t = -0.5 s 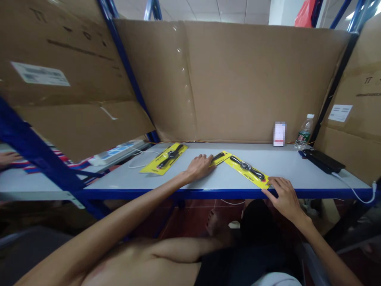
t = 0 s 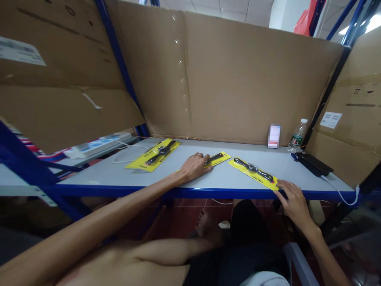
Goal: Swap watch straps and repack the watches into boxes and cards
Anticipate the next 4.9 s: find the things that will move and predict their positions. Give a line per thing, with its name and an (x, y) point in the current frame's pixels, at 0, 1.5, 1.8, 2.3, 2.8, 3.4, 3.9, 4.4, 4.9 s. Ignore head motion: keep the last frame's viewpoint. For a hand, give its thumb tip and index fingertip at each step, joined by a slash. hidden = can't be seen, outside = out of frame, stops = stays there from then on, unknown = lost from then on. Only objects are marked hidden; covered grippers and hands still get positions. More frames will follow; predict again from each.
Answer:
yellow carded watch pack: (254, 172) (251, 170) (252, 169) (256, 163) (253, 160) (243, 152) (226, 146) (206, 144) (198, 143)
yellow watch card with white back: (210, 162) hidden (200, 162) stops
black watch strap: (211, 159) hidden (202, 159) (206, 160) (206, 159) (206, 160) (206, 160) (206, 160) (217, 160)
right hand: (275, 191)/(274, 186) (273, 186)/(271, 181) (273, 179)/(275, 178) (269, 169)/(272, 163) (267, 163)/(270, 164) (256, 153)/(257, 153) (240, 149)/(240, 148) (220, 145)/(223, 143) (217, 156)/(214, 156)

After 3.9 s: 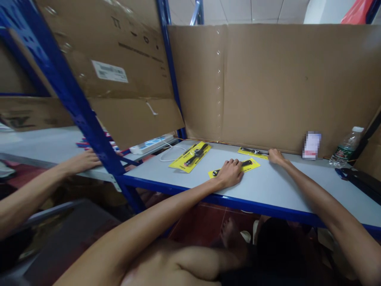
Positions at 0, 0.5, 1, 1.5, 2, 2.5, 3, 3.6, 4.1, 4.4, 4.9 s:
yellow carded watch pack: (255, 153) (236, 149) (229, 148) stops
yellow watch card with white back: (235, 168) (235, 168) (232, 169) (256, 171) (256, 171) (259, 173) (259, 170) (255, 174) (253, 175) stops
black watch strap: (236, 166) (237, 166) (247, 168) (256, 169) (257, 169) (258, 170) (259, 168) hidden hidden hidden hidden
left hand: (243, 172)/(242, 167) (243, 172)/(242, 168) (241, 173)/(244, 164) (239, 172)/(240, 167) (237, 170)/(239, 168) (238, 173)/(240, 165) (238, 176)/(240, 165) (258, 185)/(255, 169) stops
right hand: (270, 157)/(269, 156) (249, 151)/(251, 149) (246, 162)/(243, 162) (275, 173)/(269, 170) (276, 172)/(273, 171) (287, 163)/(284, 162) (279, 176)/(276, 166) (286, 182)/(277, 173) (285, 180)/(281, 174) (283, 179)/(281, 175) (284, 179)/(278, 176)

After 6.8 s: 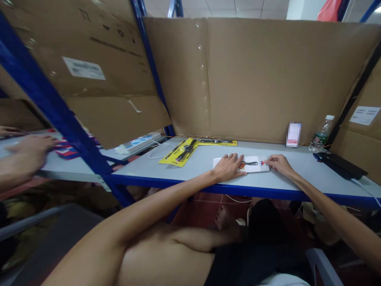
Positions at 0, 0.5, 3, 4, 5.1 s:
yellow watch card with white back: (241, 164) (249, 163) (308, 171) (304, 170) (304, 170)
left hand: (247, 173)/(244, 159) (241, 164)/(240, 154) unknown
right hand: (264, 161)/(268, 165) (267, 161)/(269, 164) (334, 175)/(342, 175) (291, 141)/(291, 141) (254, 159)/(252, 157)

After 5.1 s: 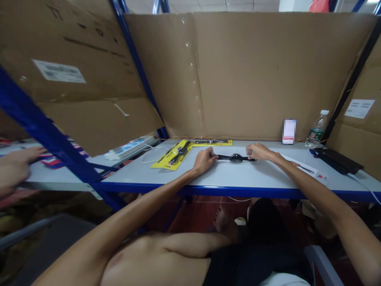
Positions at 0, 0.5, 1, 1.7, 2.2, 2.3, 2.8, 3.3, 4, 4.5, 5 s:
clear plastic blister cover: (234, 159) (236, 163) (240, 165) (284, 144) (292, 159) stops
black watch strap: (235, 158) (236, 162) (239, 164) (241, 165) (241, 165) (240, 163) (231, 159) (232, 151) (236, 147) (236, 151) (236, 151)
black smartwatch body: (236, 158) (239, 162) (239, 164) (239, 165) (240, 165) (239, 163) (232, 159) (231, 152) (234, 150) (234, 153) (234, 153)
left hand: (217, 157)/(213, 158) (217, 165)/(225, 160) (225, 167)/(228, 161) (230, 166)/(232, 165) (228, 167)/(229, 166) (229, 168)/(229, 166) (225, 165)/(225, 162) (224, 162)/(225, 158) (229, 157)/(228, 157) (234, 158)/(229, 161) (233, 157)/(230, 161)
right hand: (250, 158)/(248, 156) (254, 163)/(250, 164) (252, 170)/(249, 163) (297, 150)/(293, 146) (270, 159)/(266, 159) (257, 160)/(256, 161) (234, 157)/(239, 165) (233, 153)/(236, 158) (235, 152)/(236, 154) (236, 155)/(236, 156) unknown

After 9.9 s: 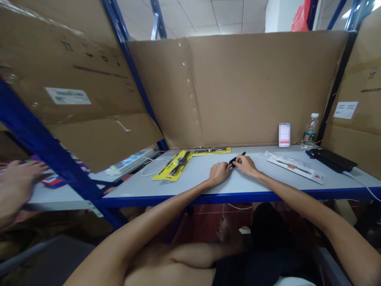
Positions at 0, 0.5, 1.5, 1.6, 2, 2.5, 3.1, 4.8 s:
black watch strap: (234, 160) (234, 160) (234, 160) (234, 160) (234, 160) (234, 158) (232, 156) (243, 148)
left hand: (230, 165)/(227, 170) (230, 165)/(227, 170) (230, 165)/(228, 170) (230, 165)/(228, 169) (230, 165)/(228, 170) (229, 164)/(227, 170) (229, 161)/(227, 170) (226, 157)/(225, 165)
right hand: (234, 163)/(236, 164) (234, 164)/(234, 163) (236, 165)/(234, 163) (237, 165)/(234, 162) (238, 165)/(234, 165) (241, 162)/(237, 161) (238, 161)/(237, 163) (253, 154)/(254, 154)

